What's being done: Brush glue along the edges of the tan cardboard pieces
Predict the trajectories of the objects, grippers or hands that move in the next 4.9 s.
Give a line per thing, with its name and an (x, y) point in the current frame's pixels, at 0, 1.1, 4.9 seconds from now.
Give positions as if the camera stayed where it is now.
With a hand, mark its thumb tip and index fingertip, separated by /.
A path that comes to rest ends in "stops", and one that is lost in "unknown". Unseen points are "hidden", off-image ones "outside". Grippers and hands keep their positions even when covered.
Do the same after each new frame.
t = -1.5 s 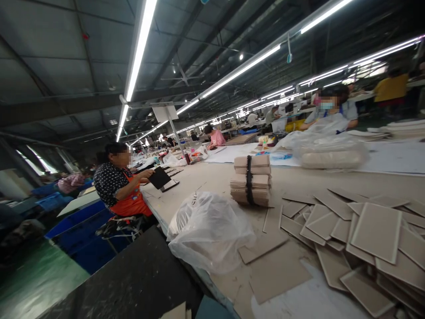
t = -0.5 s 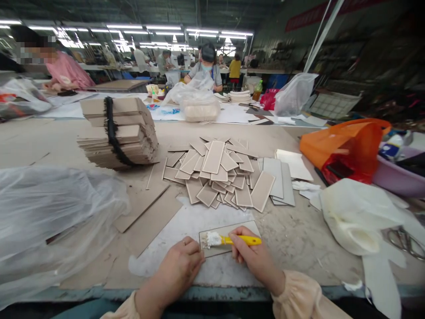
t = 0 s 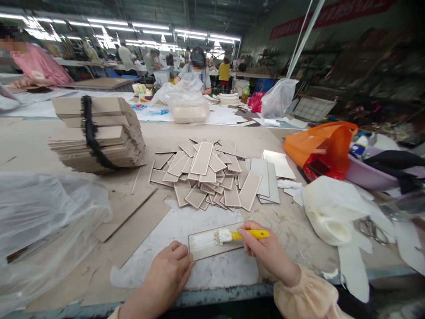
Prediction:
yellow-handled glue brush: (242, 235) (223, 247) (283, 224)
left hand: (191, 260)/(191, 269) (189, 262)/(190, 270) (168, 261)/(171, 253)
right hand: (241, 229)/(241, 238) (222, 243)/(222, 251) (267, 226)/(270, 230)

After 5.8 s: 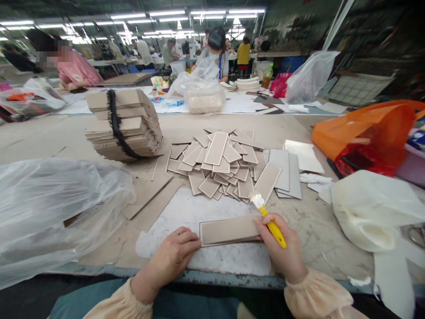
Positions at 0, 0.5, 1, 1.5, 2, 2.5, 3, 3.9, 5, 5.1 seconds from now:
yellow-handled glue brush: (269, 222) (267, 222) (266, 222) (265, 220) (267, 220) (264, 220) (246, 230) (288, 231) (275, 231) (276, 232)
left hand: (197, 247)/(204, 248) (197, 247)/(204, 248) (197, 246)/(202, 247) (198, 246)/(204, 248) (199, 246)/(203, 248) (199, 246)/(203, 248) (202, 249)/(204, 247) (205, 246)/(204, 237) (242, 239)/(244, 225) (240, 240)/(242, 223)
right hand: (258, 224)/(263, 226) (257, 224)/(262, 228) (258, 224)/(261, 229) (256, 224)/(259, 230) (258, 226)/(258, 226) (257, 226)/(256, 227) (243, 239)/(240, 242) (278, 237)/(279, 237) (265, 238)/(266, 239) (266, 235)/(268, 238)

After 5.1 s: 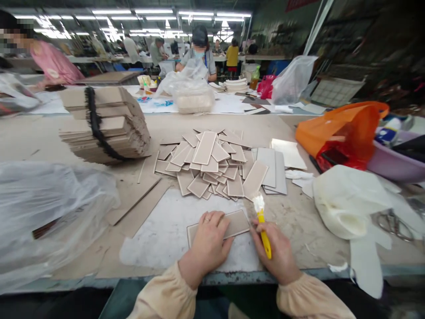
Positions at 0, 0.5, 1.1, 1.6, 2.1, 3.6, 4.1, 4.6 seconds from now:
yellow-handled glue brush: (263, 227) (261, 219) (260, 219) (258, 219) (261, 221) (254, 221) (270, 228) (295, 240)
long tan cardboard strip: (218, 228) (219, 226) (218, 227) (215, 228) (216, 230) (177, 214) (201, 228) (225, 242)
left hand: (230, 238)/(231, 221) (224, 237)/(226, 217) (222, 237)/(223, 216) (226, 237)/(225, 220) (226, 233)/(228, 228) (170, 214)/(174, 217) (230, 277)/(217, 279) (200, 267)/(202, 263)
right hand: (254, 231)/(255, 234) (253, 223)/(253, 224) (252, 224)/(252, 225) (251, 225)/(252, 225) (256, 234)/(255, 227) (253, 235)/(251, 229) unknown

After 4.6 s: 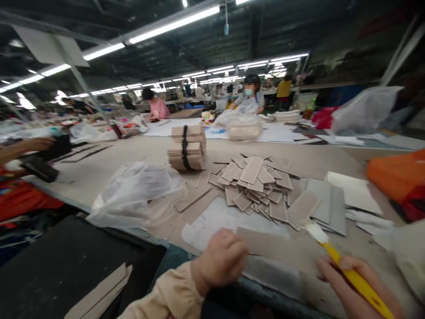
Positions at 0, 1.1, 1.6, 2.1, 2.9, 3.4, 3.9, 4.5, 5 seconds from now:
yellow-handled glue brush: (345, 268) (303, 243) (300, 244) (298, 243) stops
long tan cardboard strip: (269, 245) (258, 240) stops
left hand: (246, 256)/(247, 255) (225, 247)/(232, 249) (225, 247)/(231, 249) (226, 246)/(232, 249) (226, 246)/(232, 249) (226, 245)/(231, 250) (225, 246)/(231, 246) stops
right hand: (329, 266)/(342, 269) (290, 243)/(299, 246) (289, 246)/(295, 250) (287, 243)/(291, 250) (287, 243)/(290, 249) (287, 244)/(288, 249) stops

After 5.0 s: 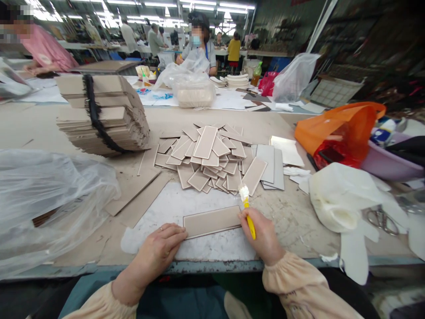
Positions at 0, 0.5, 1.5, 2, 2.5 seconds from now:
yellow-handled glue brush: (248, 213) (247, 214) (228, 222) (214, 226) (234, 220)
right hand: (242, 217)/(242, 220) (243, 218)/(241, 221) (215, 243)/(221, 231) (206, 247)/(210, 231) (224, 240)/(225, 228)

